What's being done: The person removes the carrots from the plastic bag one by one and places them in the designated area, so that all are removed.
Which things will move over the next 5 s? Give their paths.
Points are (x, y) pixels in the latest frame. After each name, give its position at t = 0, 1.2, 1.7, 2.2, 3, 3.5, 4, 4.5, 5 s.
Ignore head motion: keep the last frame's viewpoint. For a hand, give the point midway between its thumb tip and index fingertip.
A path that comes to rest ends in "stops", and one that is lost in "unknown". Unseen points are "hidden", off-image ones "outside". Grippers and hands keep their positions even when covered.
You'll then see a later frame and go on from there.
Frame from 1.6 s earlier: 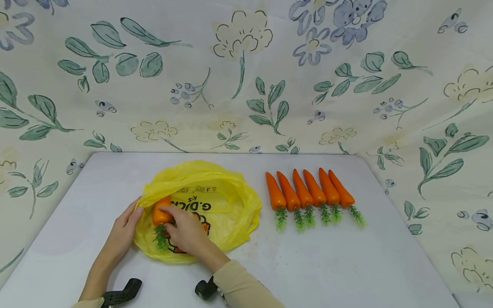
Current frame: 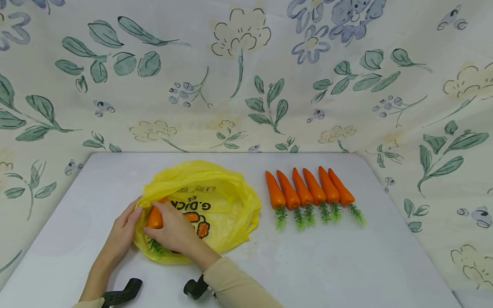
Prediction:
orange toy carrot with green leaves: (156, 217) (164, 212) (167, 212) (170, 213) (175, 212) (177, 211) (182, 212) (187, 211) (201, 207)
right hand: (137, 213) (148, 218) (152, 219) (154, 219) (160, 220) (163, 222) (170, 223) (176, 222) (191, 218)

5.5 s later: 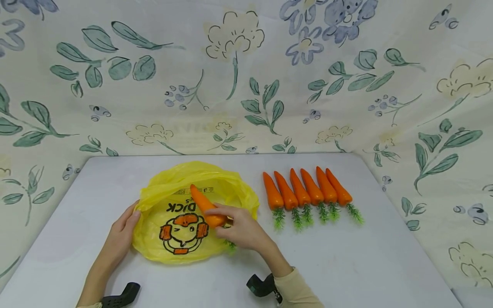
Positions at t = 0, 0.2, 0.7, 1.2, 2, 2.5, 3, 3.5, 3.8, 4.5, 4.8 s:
orange toy carrot with green leaves: (207, 208) (213, 206) (221, 205) (229, 201) (238, 197) (254, 188) (278, 184) (291, 181) (302, 181) (331, 177) (344, 176)
right hand: (200, 221) (206, 220) (216, 216) (223, 212) (233, 209) (247, 200) (268, 193) (279, 190) (291, 189) (319, 184) (330, 181)

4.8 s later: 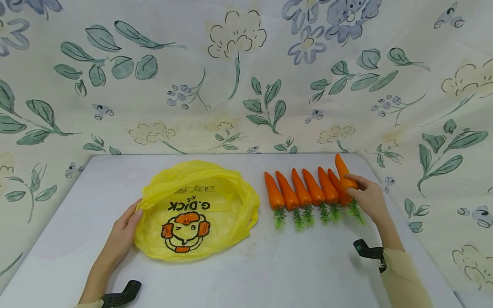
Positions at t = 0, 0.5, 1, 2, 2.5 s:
orange toy carrot with green leaves: (346, 176) (357, 181) (360, 188) (350, 188) (350, 187)
right hand: (332, 182) (342, 185) (346, 191) (338, 195) (337, 195)

